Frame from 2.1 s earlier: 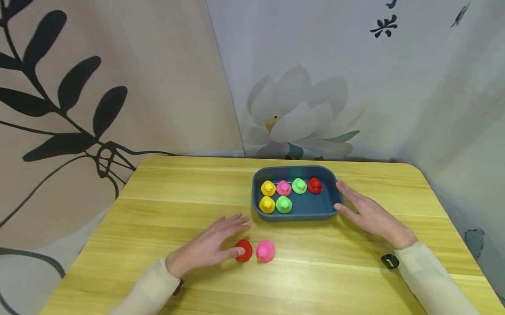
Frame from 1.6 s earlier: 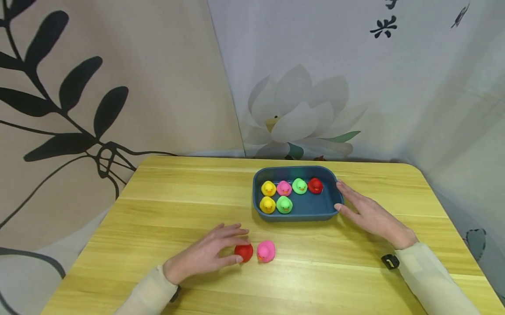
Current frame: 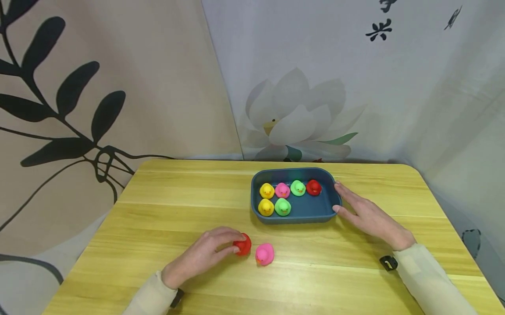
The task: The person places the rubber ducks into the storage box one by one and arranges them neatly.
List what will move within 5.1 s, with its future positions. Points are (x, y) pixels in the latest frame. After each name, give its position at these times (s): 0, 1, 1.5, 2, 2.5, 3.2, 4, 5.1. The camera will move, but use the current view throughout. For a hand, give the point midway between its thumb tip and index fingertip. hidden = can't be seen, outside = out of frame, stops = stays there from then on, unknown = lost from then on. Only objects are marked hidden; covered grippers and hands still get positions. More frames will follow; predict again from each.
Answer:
red rubber duck: (242, 244) (262, 234) (282, 227) (295, 214) (299, 205) (302, 204) (302, 206) (298, 206)
left hand: (238, 245) (257, 235) (278, 226) (291, 214) (296, 203) (301, 203) (301, 206) (288, 199)

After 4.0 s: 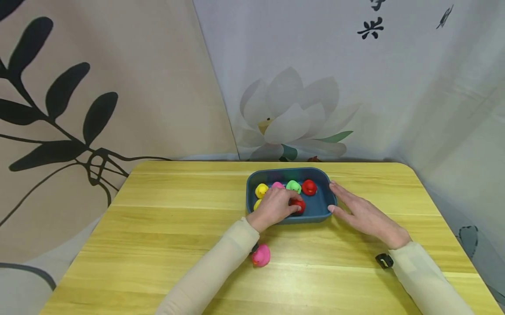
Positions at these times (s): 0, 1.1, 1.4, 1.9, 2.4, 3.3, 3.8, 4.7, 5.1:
left hand: (296, 206) (283, 199) (259, 196) (247, 201) unknown

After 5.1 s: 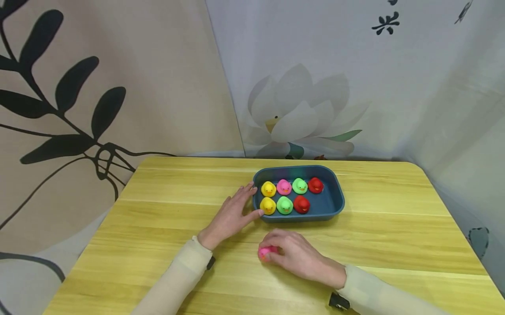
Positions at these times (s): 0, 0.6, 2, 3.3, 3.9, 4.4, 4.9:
pink rubber duck: (267, 253) (275, 246) (295, 225) (312, 206) (317, 201) stops
right hand: (257, 253) (267, 246) (291, 228) (309, 207) (312, 200) stops

